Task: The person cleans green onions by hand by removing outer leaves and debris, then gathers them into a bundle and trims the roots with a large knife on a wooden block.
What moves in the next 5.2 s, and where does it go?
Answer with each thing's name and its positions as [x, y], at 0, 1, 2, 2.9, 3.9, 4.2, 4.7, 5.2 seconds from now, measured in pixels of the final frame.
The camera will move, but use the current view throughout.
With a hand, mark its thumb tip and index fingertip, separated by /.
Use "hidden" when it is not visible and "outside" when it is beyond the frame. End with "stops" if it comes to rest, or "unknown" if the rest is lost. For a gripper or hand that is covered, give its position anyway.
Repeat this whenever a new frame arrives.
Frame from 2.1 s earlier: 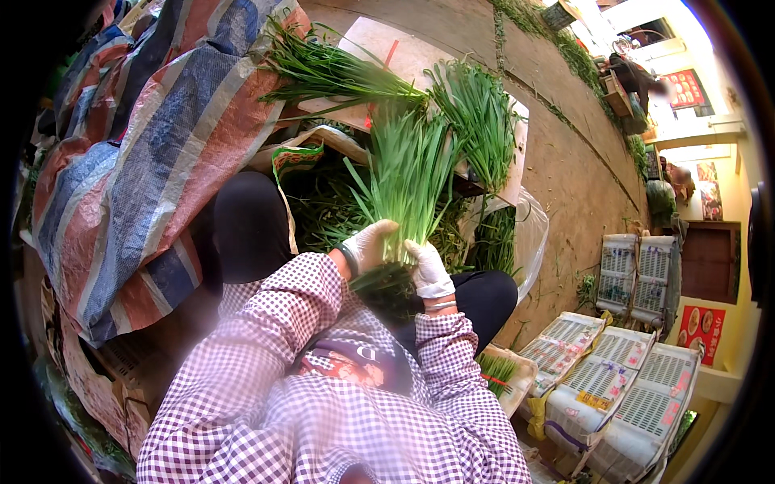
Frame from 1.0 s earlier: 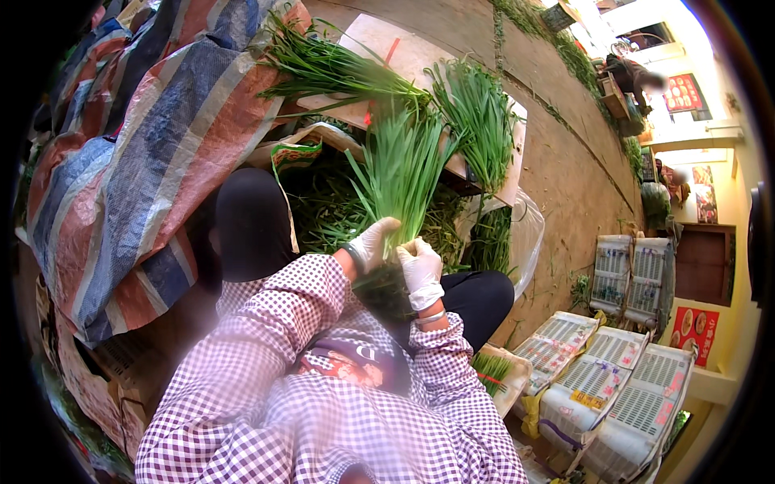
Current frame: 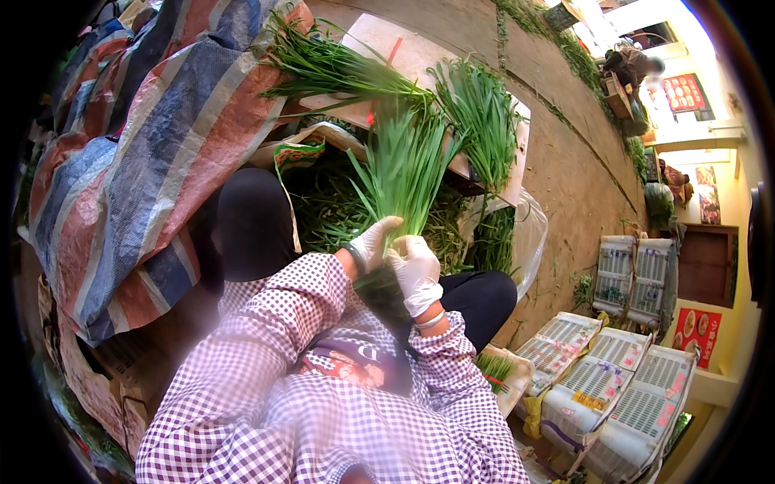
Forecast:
bunch of green onions with pale stems: [401, 184] [425, 184] [424, 244] [340, 246] [298, 254] [296, 254] [294, 247] [289, 248]
left hand: [400, 221]/[412, 228] [414, 242]/[419, 232] [340, 237]/[349, 227] [245, 241]/[261, 218] [203, 255]/[219, 230] [204, 257]/[216, 231] [197, 254]/[208, 229] [198, 254]/[209, 230]
right hand: [393, 251]/[400, 248] [429, 232]/[431, 234] [495, 226]/[498, 222] [378, 263]/[373, 255] [331, 273]/[329, 268] [335, 275]/[339, 273] [412, 263]/[417, 258] [321, 269]/[323, 262]

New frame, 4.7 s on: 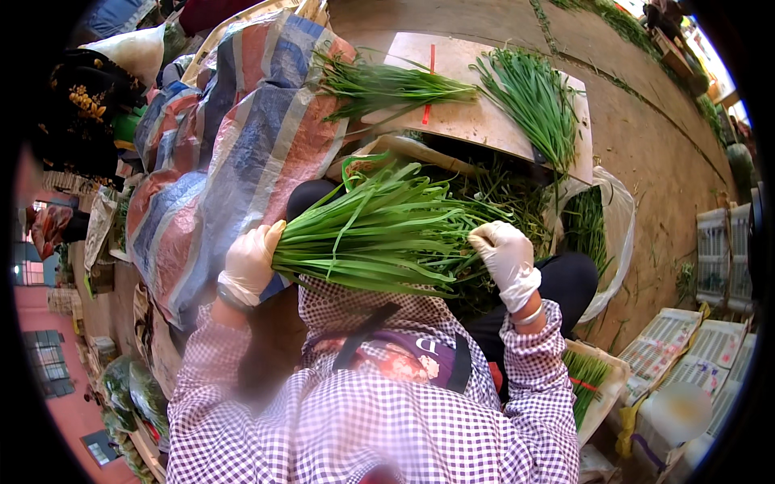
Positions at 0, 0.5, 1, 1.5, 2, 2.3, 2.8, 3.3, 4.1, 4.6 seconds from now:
bunch of green onions with pale stems: [360, 235] [351, 232] [359, 231] [359, 221] [357, 231] [357, 235] [354, 233] [353, 226] [357, 257] [356, 257]
left hand: [274, 242]/[282, 221] [275, 242]/[283, 221] [274, 244]/[281, 223] [275, 233]/[281, 212] [276, 240]/[282, 220] [276, 240]/[283, 220] [277, 238]/[280, 219] [277, 238]/[281, 217] [288, 246]/[301, 226] [286, 246]/[299, 227]
right hand: [471, 242]/[477, 237] [379, 249]/[381, 242] [479, 226]/[481, 220] [411, 261]/[416, 254] [409, 217]/[414, 209] [390, 216]/[390, 209] [394, 219]/[396, 201] [386, 220]/[383, 209] [387, 187]/[372, 197] [384, 226]/[377, 216]

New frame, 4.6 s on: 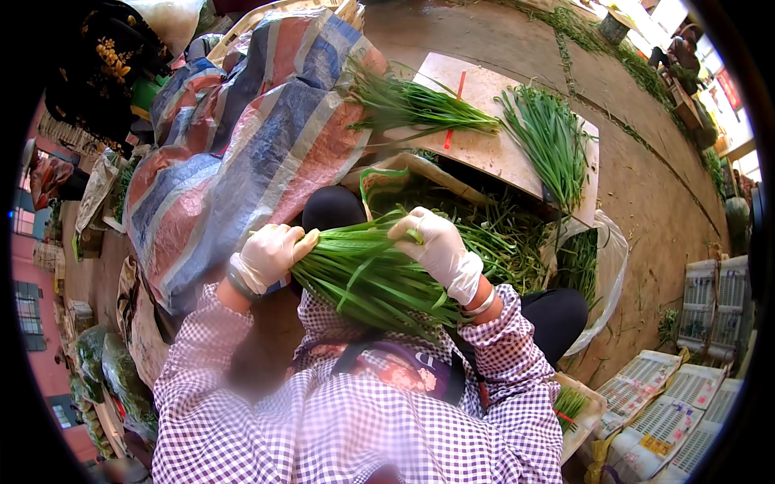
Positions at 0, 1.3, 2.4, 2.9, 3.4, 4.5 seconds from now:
bunch of green onions with pale stems: [369, 270] [358, 266] [356, 261] [362, 255] [353, 263] [357, 269]
left hand: [299, 249]/[315, 232] [292, 249]/[306, 229] [290, 243]/[303, 226] [287, 242]/[302, 225] [275, 245]/[282, 232] [275, 249]/[283, 239]
right hand: [401, 244]/[396, 233] [391, 255]/[398, 244] [378, 283]/[373, 266] [362, 304]/[361, 302] [468, 261]/[469, 254] [446, 214]/[447, 207]

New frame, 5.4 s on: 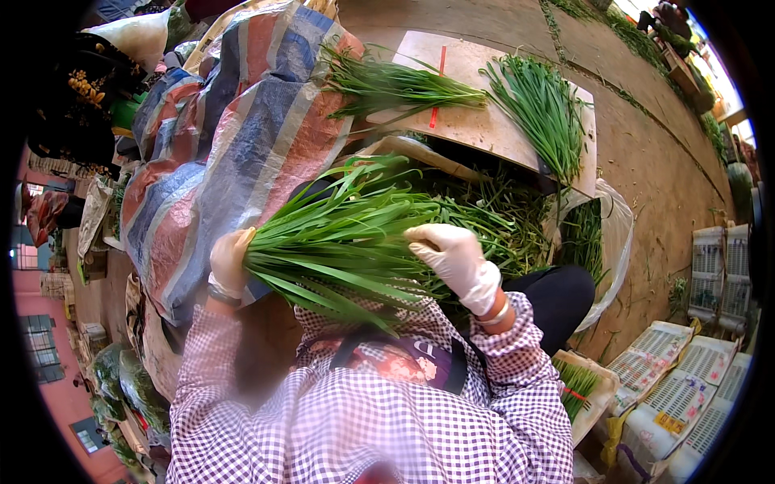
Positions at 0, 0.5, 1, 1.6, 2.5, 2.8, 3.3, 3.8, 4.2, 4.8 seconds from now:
bunch of green onions with pale stems: [333, 246] [334, 244] [332, 238] [328, 243] [334, 228] [330, 217] [308, 144] [371, 167] [419, 205] [433, 188]
left hand: [251, 245]/[253, 229] [255, 246]/[257, 229] [256, 245]/[255, 229] [261, 245]/[262, 227] [255, 238]/[252, 224] [251, 234]/[248, 221] [308, 230]/[313, 223] [372, 239]/[383, 240] [411, 282]/[426, 281] [438, 266]/[445, 251]
right hand: [414, 249]/[412, 235] [385, 242]/[385, 234] [410, 240]/[413, 229] [359, 242]/[359, 228] [477, 202]/[481, 195] [472, 214]/[474, 215] [425, 248]/[423, 243] [412, 267]/[411, 254] [415, 262]/[402, 262] [423, 252]/[421, 235]

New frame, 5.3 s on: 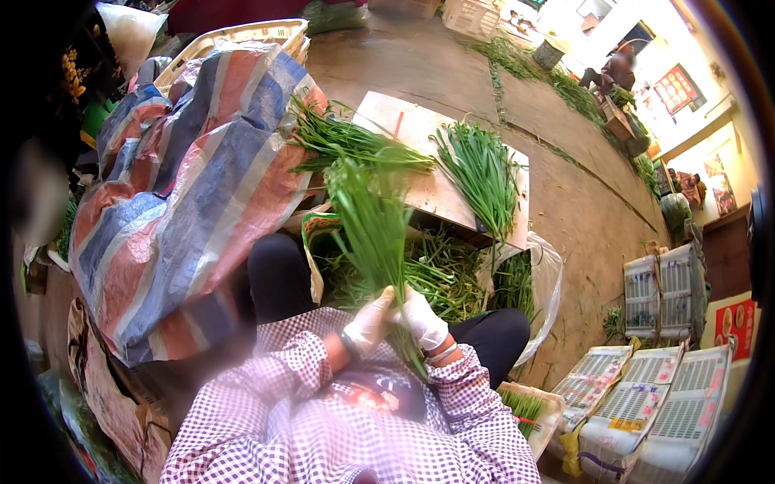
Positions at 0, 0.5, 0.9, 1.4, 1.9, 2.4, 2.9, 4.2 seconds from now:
bunch of green onions with pale stems: [378, 248] [437, 141] [449, 128] [391, 121] [425, 159] [383, 191] [369, 138] [368, 145]
left hand: [391, 287]/[401, 287] [458, 210]/[452, 190] [459, 161]/[459, 154] [417, 124]/[423, 125] [433, 168]/[426, 104] [414, 208]/[414, 186] [377, 150]/[388, 135] [378, 170]/[388, 138]
right hand: [380, 310]/[386, 286] [426, 217]/[431, 201] [451, 163]/[439, 162] [440, 163]/[442, 153] [459, 152]/[460, 147] [422, 188]/[426, 183] [452, 200]/[455, 198] [411, 184]/[416, 179]

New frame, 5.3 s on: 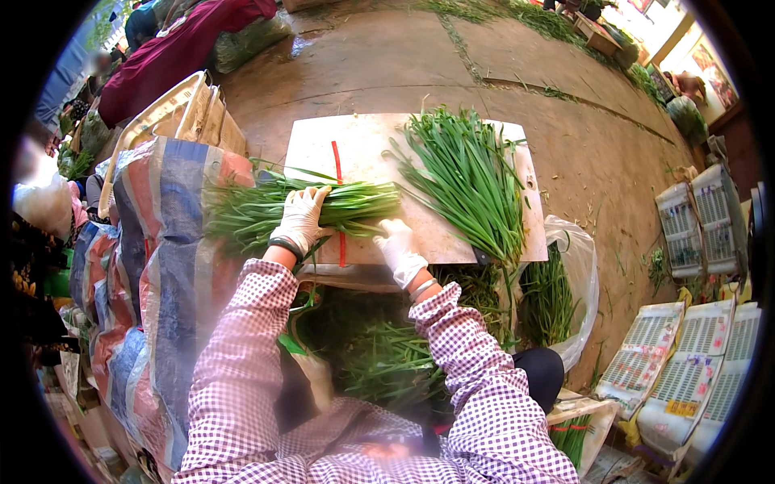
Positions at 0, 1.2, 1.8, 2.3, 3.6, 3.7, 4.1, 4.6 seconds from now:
bunch of green onions with pale stems: [305, 208] [285, 209] [300, 210] [301, 209] [303, 217] stops
bunch of untrimmed green onions: [469, 180] [469, 180] [469, 180] [471, 175] [488, 187] [507, 157] [550, 157] [561, 159]
left hand: [330, 231]/[328, 186] [351, 233]/[356, 179] [341, 223]/[351, 183] [338, 223]/[348, 181] [498, 201]/[502, 195] [525, 190]/[520, 174] [547, 216]/[532, 162] [563, 222]/[550, 147]
right hand: [374, 240]/[379, 224] [373, 211]/[367, 183] [403, 226]/[420, 172] [480, 224]/[516, 185] [500, 271]/[493, 242] [512, 258]/[505, 224] [520, 218]/[528, 185] [559, 197]/[557, 161]

